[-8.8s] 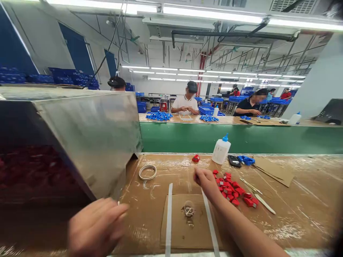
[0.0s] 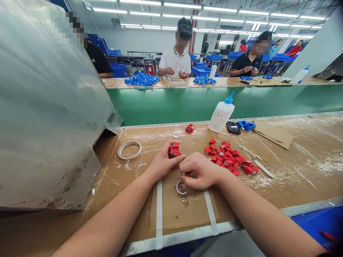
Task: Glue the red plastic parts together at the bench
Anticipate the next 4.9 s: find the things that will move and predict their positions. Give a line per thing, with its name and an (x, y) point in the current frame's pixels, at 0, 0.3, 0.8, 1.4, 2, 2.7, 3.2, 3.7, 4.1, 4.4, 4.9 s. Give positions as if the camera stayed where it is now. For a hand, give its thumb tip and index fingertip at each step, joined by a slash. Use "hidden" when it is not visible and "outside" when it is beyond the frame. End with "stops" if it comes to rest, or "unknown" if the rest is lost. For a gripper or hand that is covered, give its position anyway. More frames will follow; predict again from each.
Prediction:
thin wooden glue stick: (182, 178) (183, 179) (187, 150) (186, 149) (183, 151) (186, 157) (183, 178) stops
small red plastic part: hidden hidden hidden hidden hidden hidden hidden (202, 143) (199, 135) (198, 135) (196, 136)
left hand: (185, 156)/(181, 144) (186, 158)/(180, 145) (188, 164)/(183, 152) (188, 163)/(183, 153) (188, 163)/(183, 154) (187, 160)/(182, 150) (183, 151)/(176, 142) (183, 151)/(177, 142) (183, 151)/(177, 142) (185, 152)/(178, 140) (185, 154)/(181, 142)
right hand: (185, 178)/(193, 178) (186, 179)/(193, 179) (190, 146)/(196, 155) (187, 147)/(194, 155) (184, 148)/(192, 157) (186, 153)/(194, 161) (181, 166)/(192, 168) (198, 149)/(199, 146) (204, 132)/(195, 134) (202, 133)/(192, 133) (194, 140)/(191, 136)

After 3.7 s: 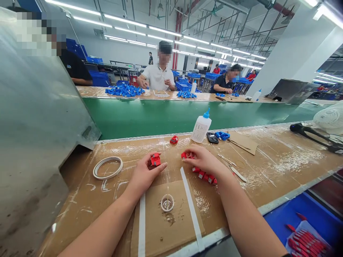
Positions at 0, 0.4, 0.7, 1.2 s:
small red plastic part: (186, 155) (183, 148) (181, 148) (179, 149)
right hand: (182, 161)/(183, 157) (187, 144)/(178, 147) (185, 146)/(176, 146) (177, 153)/(175, 148)

